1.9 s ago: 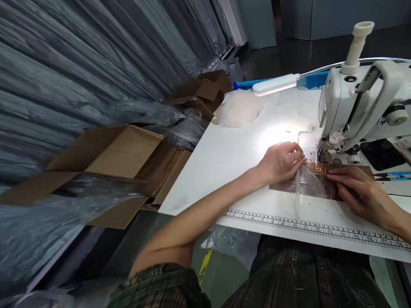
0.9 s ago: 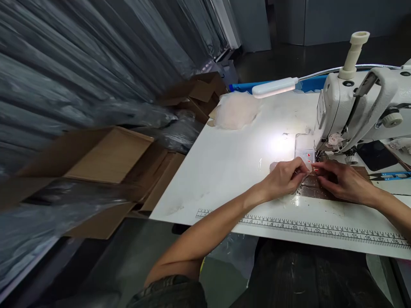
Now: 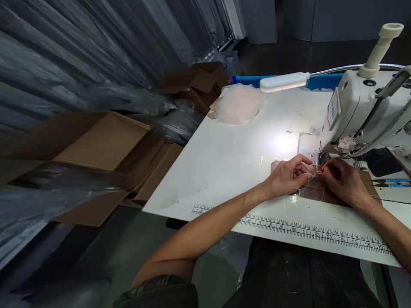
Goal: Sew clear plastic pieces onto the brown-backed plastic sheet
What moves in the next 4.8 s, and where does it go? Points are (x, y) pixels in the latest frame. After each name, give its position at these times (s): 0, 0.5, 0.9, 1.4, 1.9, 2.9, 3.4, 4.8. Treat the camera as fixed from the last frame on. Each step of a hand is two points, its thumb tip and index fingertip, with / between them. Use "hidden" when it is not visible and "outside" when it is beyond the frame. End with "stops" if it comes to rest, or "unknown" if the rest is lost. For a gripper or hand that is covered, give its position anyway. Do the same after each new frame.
sheer translucent piece: (310, 174) (310, 180) (311, 184) (307, 185) (318, 178) (314, 182) (313, 182) (314, 201)
left hand: (312, 176)/(313, 166) (313, 182)/(313, 185) (310, 192)/(319, 183) (306, 177)/(307, 181) (317, 176)/(314, 179) (314, 178)/(313, 161) (312, 176)/(315, 167) (326, 186)/(319, 188)
right hand: (322, 169)/(325, 171) (323, 173)/(322, 182) (328, 190)/(331, 193) (316, 195)/(317, 205) (337, 180)/(333, 179) (319, 174)/(318, 184) (324, 176)/(322, 183) (314, 191)/(319, 197)

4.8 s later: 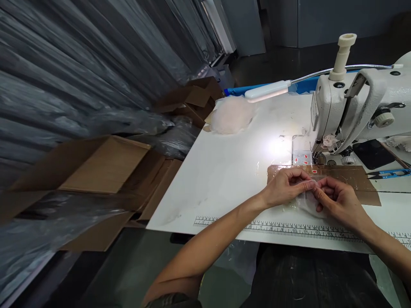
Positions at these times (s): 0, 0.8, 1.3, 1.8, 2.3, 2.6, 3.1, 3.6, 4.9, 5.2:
sheer translucent piece: (310, 199) (307, 212) (308, 212) (300, 202) (301, 177) (311, 189) (296, 178) (294, 177) (306, 178) (307, 178)
left hand: (319, 184)/(314, 187) (318, 197)/(318, 199) (316, 194)/(314, 197) (334, 251)/(329, 250) (332, 269)/(320, 232) (315, 190)/(318, 178) (294, 158)/(291, 155) (308, 159)/(304, 151) (307, 184)/(306, 183) (306, 183)/(305, 183)
right hand: (307, 190)/(315, 196) (311, 182)/(319, 190) (335, 187)/(334, 214) (315, 195)/(308, 194) (311, 168)/(305, 160) (323, 205)/(314, 199) (327, 185)/(313, 176) (319, 196)/(304, 185) (327, 184)/(314, 181) (319, 177)/(308, 169)

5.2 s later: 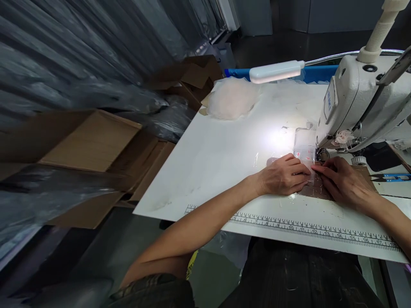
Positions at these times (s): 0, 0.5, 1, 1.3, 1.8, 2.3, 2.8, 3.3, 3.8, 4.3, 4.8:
sheer translucent piece: (308, 175) (309, 176) (310, 175) (307, 177) (308, 172) (307, 171) (309, 175) (308, 166) (308, 165) (310, 168) (311, 170)
left hand: (306, 180)/(305, 180) (309, 180)/(308, 180) (310, 182)/(309, 181) (313, 191)/(309, 176) (308, 177)/(306, 169) (308, 176)/(306, 169) (312, 173)/(310, 161) (309, 168)/(314, 157) (310, 169)/(314, 156) (309, 169)/(309, 164) (306, 184)/(312, 181)
right hand: (321, 176)/(309, 166) (324, 177)/(312, 168) (327, 180)/(311, 171) (324, 184)/(310, 178) (325, 184)/(310, 179) (325, 184)/(310, 179) (324, 183)/(309, 176) (323, 178)/(309, 169) (324, 178)/(311, 170) stops

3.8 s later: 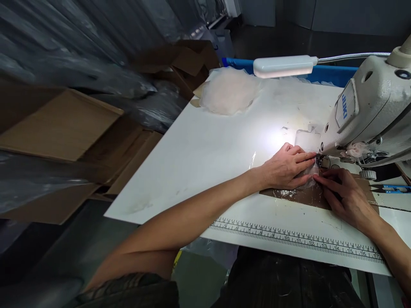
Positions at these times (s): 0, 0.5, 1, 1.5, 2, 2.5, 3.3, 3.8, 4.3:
left hand: (311, 175)/(315, 162) (310, 176)/(310, 170) (307, 192)/(312, 188) unknown
right hand: (326, 187)/(312, 177) (328, 187)/(312, 178) (328, 187)/(313, 178) (326, 188)/(314, 178) (326, 187)/(313, 176) (325, 181)/(317, 168) (325, 188)/(312, 177) (329, 184)/(316, 175) (330, 183)/(316, 172)

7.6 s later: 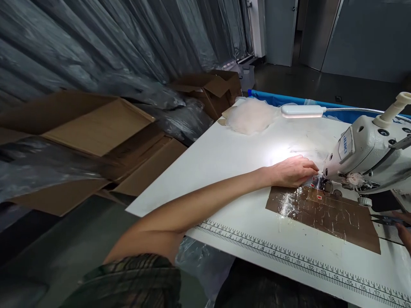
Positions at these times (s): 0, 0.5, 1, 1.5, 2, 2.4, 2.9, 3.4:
sheer translucent piece: (308, 167) (298, 197) (297, 199) (297, 200) (298, 198) (304, 205) (301, 205) (300, 206)
blue thread snips: (389, 220) (380, 241) (322, 198) (319, 188) (331, 199) (330, 198) (319, 195) (314, 199)
left hand: (312, 175)/(316, 176) (303, 198)/(293, 186) (289, 201)/(293, 196) (294, 200)/(297, 191) (304, 184)/(313, 166) (309, 199)/(320, 177) (309, 202)/(315, 178) (308, 202)/(314, 179)
right hand: (395, 227)/(387, 211) (379, 244)/(373, 243) (328, 205)/(324, 192) (319, 195)/(321, 184) (319, 195)/(318, 187) (317, 195)/(315, 196) (324, 196)/(319, 208) (319, 202)/(316, 209)

